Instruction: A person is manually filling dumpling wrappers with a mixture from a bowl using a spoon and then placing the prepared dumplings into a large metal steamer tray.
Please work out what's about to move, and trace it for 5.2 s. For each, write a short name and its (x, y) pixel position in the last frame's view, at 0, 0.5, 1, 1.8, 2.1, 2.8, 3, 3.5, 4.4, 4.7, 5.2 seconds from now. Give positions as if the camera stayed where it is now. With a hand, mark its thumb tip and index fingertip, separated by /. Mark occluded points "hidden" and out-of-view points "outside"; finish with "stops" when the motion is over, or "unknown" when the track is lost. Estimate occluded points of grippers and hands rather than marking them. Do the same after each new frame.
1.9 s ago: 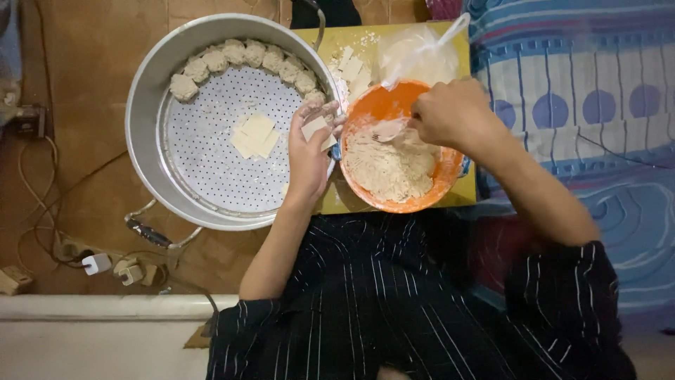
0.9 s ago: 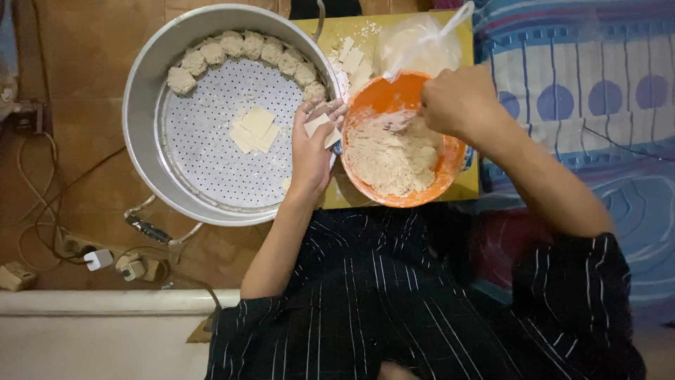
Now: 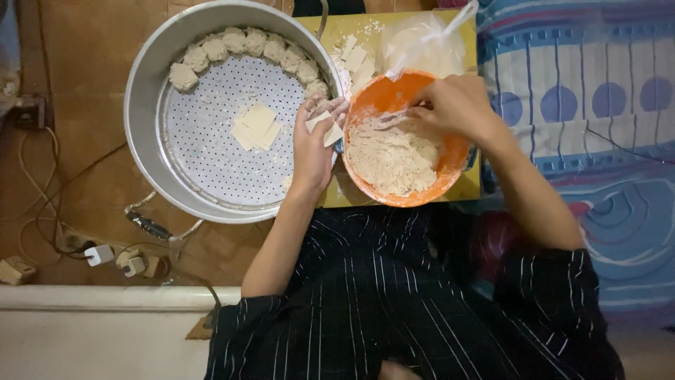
metal fork: (405, 115) (407, 114) (366, 107) (375, 102) (362, 111) (355, 107) (351, 93) (352, 90) (400, 119) (393, 117) (406, 121)
square dumpling wrapper: (325, 128) (330, 121) (333, 114) (313, 102) (311, 105) (308, 101) (305, 92) (299, 95) (327, 120) stops
left hand: (330, 116)/(322, 94) (329, 114)/(310, 80) (314, 95)/(311, 61) (314, 96)/(277, 56) (308, 98)/(274, 55) (303, 100)/(263, 54) (299, 92)/(282, 48) (298, 98)/(294, 66) (323, 122)/(332, 101) stops
right hand: (408, 110)/(410, 110) (415, 113)/(417, 106) (410, 114)/(381, 108) (418, 114)/(392, 103) (405, 120)/(373, 115) (404, 115)/(368, 107) (412, 97)/(364, 95) (402, 87)/(367, 85) (409, 110)/(425, 115) (402, 108)/(426, 119) (416, 121)/(424, 119)

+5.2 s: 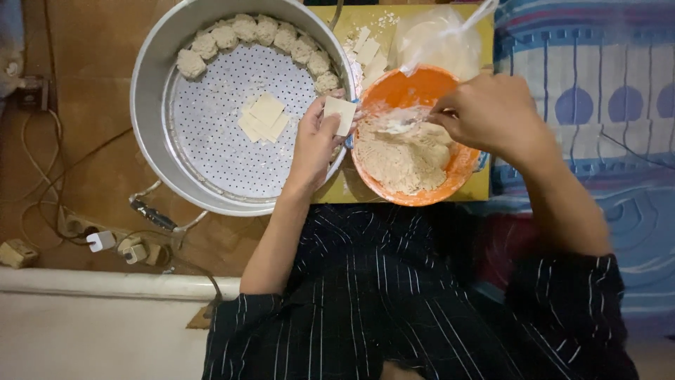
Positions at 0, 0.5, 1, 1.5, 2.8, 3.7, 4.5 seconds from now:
metal fork: (418, 118) (403, 123) (405, 124) (408, 102) (369, 111) (375, 105) (385, 110)
square dumpling wrapper: (339, 115) (340, 116) (338, 116) (330, 108) (314, 103) (316, 102) (331, 108)
left hand: (336, 116)/(345, 94) (336, 118)/(339, 92) (334, 121)/(337, 90) (325, 111)/(327, 82) (318, 104)/(309, 80) (310, 105)/(305, 77) (323, 102)/(319, 79)
right hand: (428, 118)/(436, 117) (412, 124)/(414, 120) (412, 132)/(411, 126) (430, 109)/(422, 97) (411, 122)/(385, 116) (416, 121)/(386, 112) (431, 116)/(401, 115)

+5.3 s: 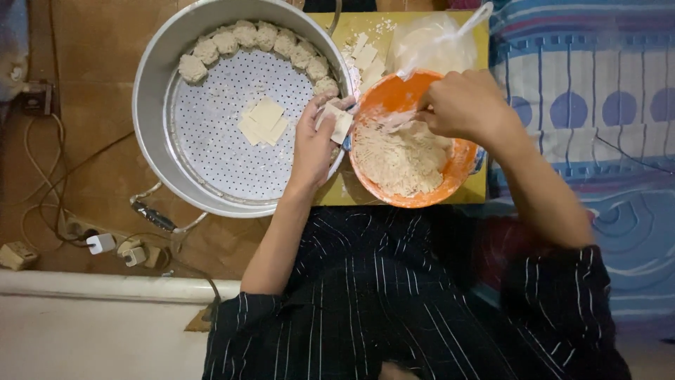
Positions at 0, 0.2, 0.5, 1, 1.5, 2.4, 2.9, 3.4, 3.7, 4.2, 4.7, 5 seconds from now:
metal fork: (412, 117) (405, 117) (407, 117) (415, 130) (400, 132) (379, 100) (379, 97) (390, 90) (381, 100) (384, 99) (389, 104) (386, 106)
square dumpling wrapper: (335, 122) (336, 123) (337, 122) (335, 123) (337, 124) (333, 100) (331, 93) (319, 89) (327, 93) (335, 94) stops
left hand: (332, 113)/(338, 91) (334, 114)/(341, 93) (333, 114)/(341, 94) (329, 118)/(335, 94) (334, 118)/(339, 94) (316, 94)/(322, 70) (334, 86)/(335, 62) (320, 84)/(303, 62) (331, 87)/(325, 58) (335, 90)/(333, 58) stops
right hand: (418, 114)/(421, 115) (413, 114)/(415, 111) (411, 118)/(410, 116) (431, 137)/(431, 132) (411, 137)/(409, 131) (417, 110)/(395, 104) (415, 108)/(393, 102) (425, 108)/(410, 92) (424, 116)/(393, 106) (432, 120)/(399, 106) stops

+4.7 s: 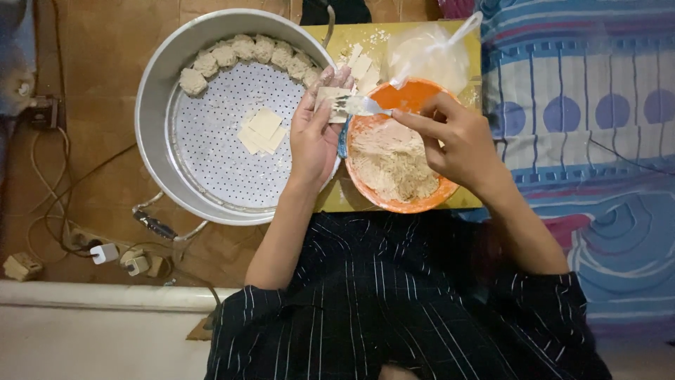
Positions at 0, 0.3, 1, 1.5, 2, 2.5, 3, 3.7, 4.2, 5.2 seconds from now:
metal fork: (382, 111) (379, 113) (386, 116) (438, 126) (426, 131) (420, 129) (417, 123) (415, 114) (382, 110) (401, 97)
square dumpling wrapper: (332, 104) (331, 105) (335, 107) (337, 121) (336, 131) (338, 131) (338, 131) (335, 124) (333, 115) (326, 105)
left hand: (331, 100)/(327, 70) (329, 100)/(325, 72) (334, 105)/(335, 81) (335, 118)/(344, 94) (333, 124)/(345, 109) (332, 125)/(348, 111) (334, 126)/(347, 107) (326, 118)/(339, 95) (340, 107)/(344, 82) (331, 98)/(327, 68)
right hand: (427, 125)/(394, 115) (428, 128)/(390, 117) (433, 126)/(401, 122) (446, 129)/(446, 126) (457, 119)/(467, 135) (428, 120)/(430, 118) (419, 122)/(420, 113) (431, 118)/(433, 115) (410, 112)/(399, 115) (442, 100)/(422, 101)

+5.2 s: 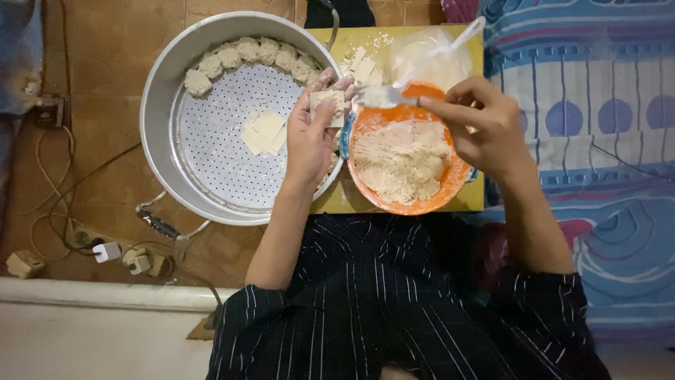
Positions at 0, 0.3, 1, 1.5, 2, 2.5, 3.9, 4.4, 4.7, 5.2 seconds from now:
metal fork: (403, 100) (387, 106) (394, 96) (384, 111) (386, 107) (380, 119) (376, 108) (371, 117) (371, 114) (367, 119)
square dumpling wrapper: (328, 108) (329, 108) (334, 107) (328, 106) (321, 100) (317, 97) (325, 98) stops
left hand: (334, 100)/(330, 71) (332, 102)/(333, 74) (337, 102)/(329, 65) (332, 102)/(318, 65) (321, 99)/(304, 61) (317, 99)/(296, 70) (320, 98)/(305, 65) (320, 101)/(305, 68) (319, 99)/(307, 66) (317, 101)/(298, 60)
right hand: (444, 104)/(423, 105) (431, 111)/(405, 107) (438, 108)/(414, 99) (430, 122)/(402, 116) (430, 125)/(405, 113) (419, 133)/(396, 121) (424, 122)/(394, 109) (422, 129)/(386, 121) (425, 126)/(386, 117) (420, 125)/(379, 122)

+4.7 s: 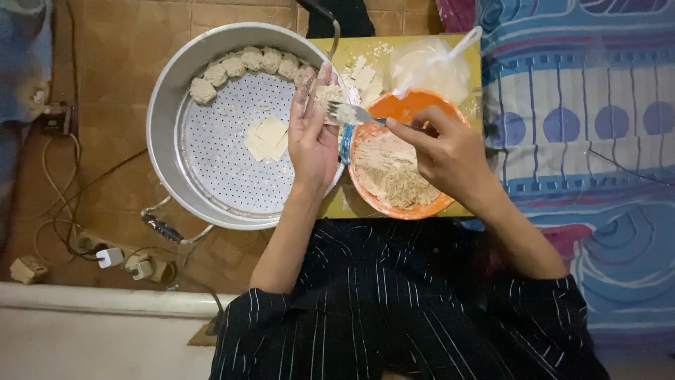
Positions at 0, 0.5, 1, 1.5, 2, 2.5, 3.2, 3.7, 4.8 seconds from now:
metal fork: (372, 119) (369, 124) (380, 118) (380, 117) (424, 107) (416, 144) (399, 135) stops
square dumpling wrapper: (329, 103) (330, 102) (333, 103) (332, 104) (334, 114) (337, 127) (342, 129) stops
left hand: (322, 105)/(310, 73) (320, 107)/(302, 68) (326, 119)/(322, 81) (331, 105)/(325, 78) (327, 113)/(333, 82) (337, 129)/(340, 100) (343, 131)/(347, 105) (338, 126)/(345, 105) (343, 127)/(347, 106)
right hand: (426, 131)/(387, 122) (421, 130)/(381, 126) (433, 120)/(393, 119) (429, 126)/(395, 123) (458, 114)/(439, 105) (424, 136)/(430, 136) (406, 134)/(407, 130) stops

